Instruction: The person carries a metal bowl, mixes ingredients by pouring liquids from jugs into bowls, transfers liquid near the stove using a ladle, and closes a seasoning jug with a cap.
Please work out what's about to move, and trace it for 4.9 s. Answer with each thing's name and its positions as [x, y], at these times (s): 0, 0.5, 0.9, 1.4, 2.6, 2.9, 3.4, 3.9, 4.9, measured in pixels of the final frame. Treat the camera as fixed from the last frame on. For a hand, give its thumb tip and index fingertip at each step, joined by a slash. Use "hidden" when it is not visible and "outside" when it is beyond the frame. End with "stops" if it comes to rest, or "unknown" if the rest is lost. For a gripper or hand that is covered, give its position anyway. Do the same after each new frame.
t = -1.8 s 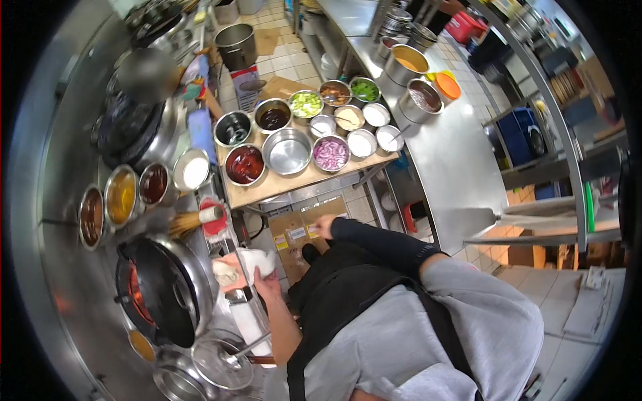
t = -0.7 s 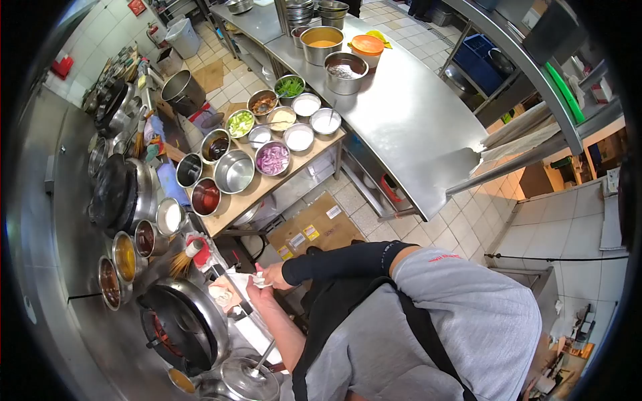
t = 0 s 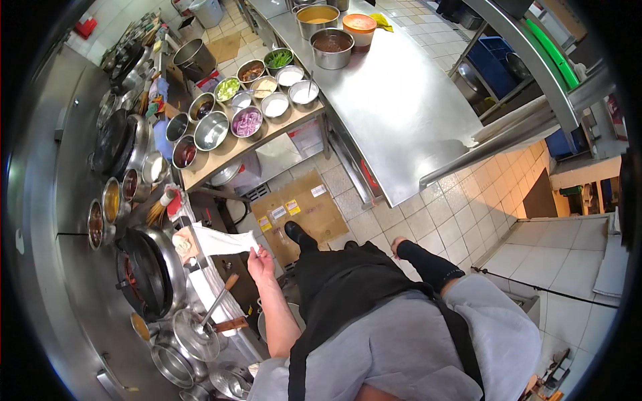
translucent plastic jug with red label: hidden hidden hidden hidden hidden hidden [333, 141] [301, 194] [255, 190]
red jug cap: hidden hidden hidden hidden hidden hidden hidden [284, 191] [241, 191]
left hand: [249, 247]/[255, 246] [293, 246]/[296, 245] [290, 214]/[292, 214] [305, 204]/[305, 205] [298, 183]/[296, 179] [294, 185]/[291, 181] [300, 182]/[298, 179] [290, 198]/[288, 188] [246, 192]/[240, 191]
right hand: [393, 248]/[394, 253] [374, 248]/[374, 250] [337, 222]/[337, 225] [339, 146]/[336, 147] [330, 126]/[331, 124] [328, 118]/[331, 115] [338, 138]/[343, 133] [307, 196]/[304, 191] [258, 190]/[259, 183]

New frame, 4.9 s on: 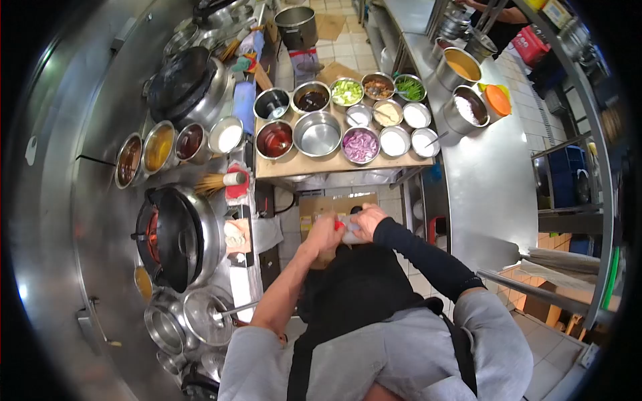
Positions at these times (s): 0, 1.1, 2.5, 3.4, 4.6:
translucent plastic jug with red label: [352, 230] [303, 184] [287, 103] [284, 77] [295, 63]
red jug cap: [338, 226] [267, 169] stops
left hand: [342, 228]/[334, 221] [267, 164]/[256, 160] [270, 84]/[277, 95] [279, 60]/[283, 75] [301, 268]/[294, 272]
right hand: [357, 232]/[359, 225] [309, 184]/[313, 177] [315, 104]/[314, 107] [299, 93]/[294, 57] [296, 74]/[307, 47]

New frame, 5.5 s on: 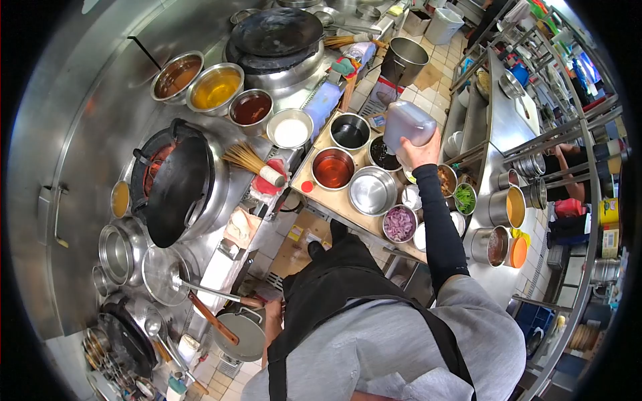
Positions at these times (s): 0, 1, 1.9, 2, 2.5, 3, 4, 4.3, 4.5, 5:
translucent plastic jug with red label: [408, 127] [422, 145] [250, 178] [210, 227] [192, 375] [182, 371] [168, 349] [167, 350] [158, 351] [150, 328]
steel ladle with wooden handle tip: [213, 292] [213, 292] [213, 292] [213, 292] [193, 287] [80, 261] [90, 265] [89, 268] [89, 269] [97, 299]
swivel faucet with yellowish spout: [56, 218] [56, 218] [56, 218] [56, 218] [56, 218] [54, 224] [53, 238] stops
left hand: [282, 298]/[283, 299] [284, 306]/[284, 306] [268, 211]/[252, 211] [218, 263]/[212, 266] [203, 390]/[206, 393] [191, 385]/[194, 389] [175, 362]/[178, 365] [172, 362]/[175, 365] [160, 357]/[163, 362] [142, 325]/[141, 330]
right hand: [404, 140]/[433, 122] [427, 141]/[441, 145] [287, 162]/[259, 177] [248, 224]/[234, 242] [224, 309]/[226, 305] [80, 268]/[85, 268] [97, 262]/[100, 262] [97, 263]/[100, 261] [103, 264]/[105, 261] [119, 283]/[122, 284]

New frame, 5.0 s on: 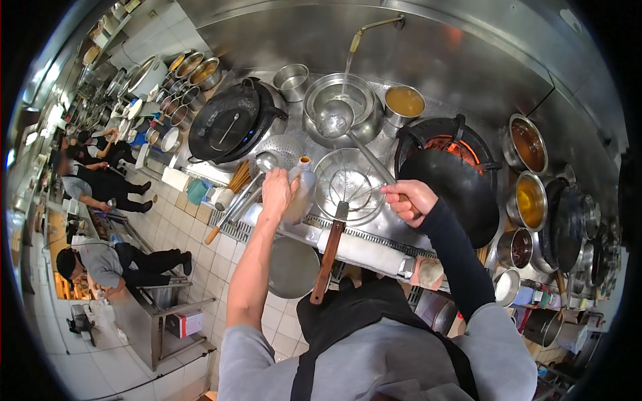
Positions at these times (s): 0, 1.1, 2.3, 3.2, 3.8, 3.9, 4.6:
translucent plastic jug with red label: [296, 193] [303, 179] [287, 203] [308, 236] [348, 170] [386, 136] [419, 108]
steel ladle with wooden handle tip: [365, 154] [352, 169] [402, 118] [354, 243] stops
left hand: [296, 181]/[286, 178] [298, 167]/[288, 164] [272, 193]/[263, 197] [294, 218]/[285, 222] [358, 173]/[343, 186] [337, 195]/[323, 199] [299, 348]/[303, 351]
right hand: [391, 188]/[391, 194] [380, 224]/[381, 225] [419, 153]/[402, 154] [327, 271]/[345, 241] [348, 182]/[375, 159] [376, 142]/[407, 133] [419, 101]/[444, 105]

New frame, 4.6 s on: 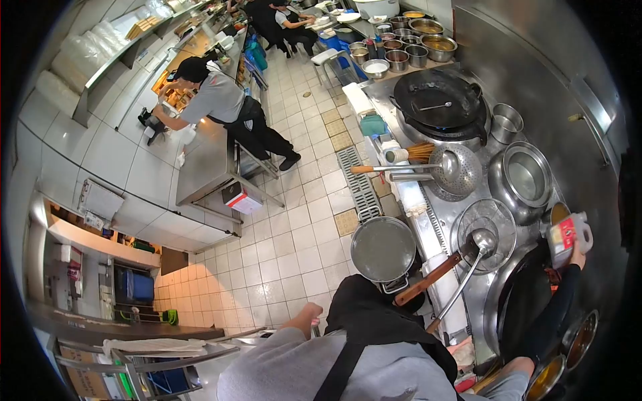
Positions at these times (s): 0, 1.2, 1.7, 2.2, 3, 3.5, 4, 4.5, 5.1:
translucent plastic jug with red label: [568, 240] [555, 250] [561, 250] [582, 324] outside outside outside outside outside
left hand: [320, 310]/[320, 315] [329, 298]/[327, 299] [330, 289]/[329, 292] [333, 290]/[334, 292] [371, 294]/[369, 294] [374, 323]/[372, 319] [349, 324]/[346, 324] [355, 321]/[354, 318] [355, 322]/[352, 320]
right hand: [573, 235]/[579, 255] [557, 247]/[571, 264] [562, 246]/[579, 258] unknown

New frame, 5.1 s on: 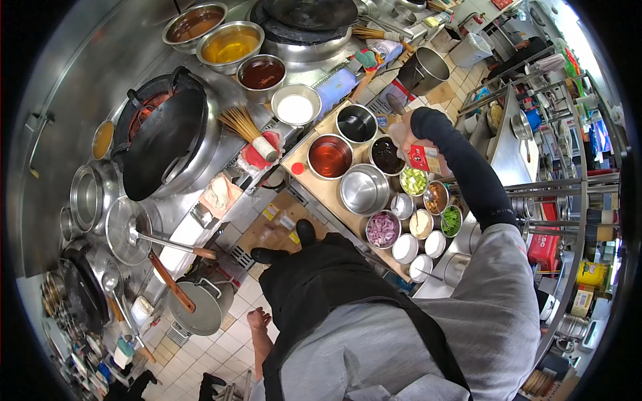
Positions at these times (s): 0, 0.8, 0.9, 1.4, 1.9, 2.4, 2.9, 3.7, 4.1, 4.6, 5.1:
translucent plastic jug with red label: [417, 147] [423, 164] [424, 165] [423, 161] [434, 157] [425, 151] [429, 149] [430, 153] [434, 162] [433, 167] [435, 173]
red jug cap: [297, 168] [297, 168] [297, 168] [297, 168] [297, 168] [297, 168] [299, 168] [282, 168] [330, 152] [362, 151] [395, 150]
left hand: [260, 308]/[261, 308] [369, 198]/[369, 200] [392, 176]/[395, 188] [406, 159]/[421, 164] [413, 161]/[426, 169] [330, 190]/[331, 192] [310, 171]/[303, 162] [298, 170]/[291, 164] [344, 161]/[342, 148] [378, 160]/[374, 149] [413, 146]/[409, 147]
right hand: [408, 151]/[413, 135] [415, 151]/[426, 136] [413, 149]/[428, 141] [437, 162]/[454, 153] [427, 172]/[471, 166] [419, 167]/[455, 152] [424, 165]/[461, 150] [427, 169]/[462, 154] [432, 177]/[461, 172] [433, 181]/[456, 180] [450, 192]/[436, 180]

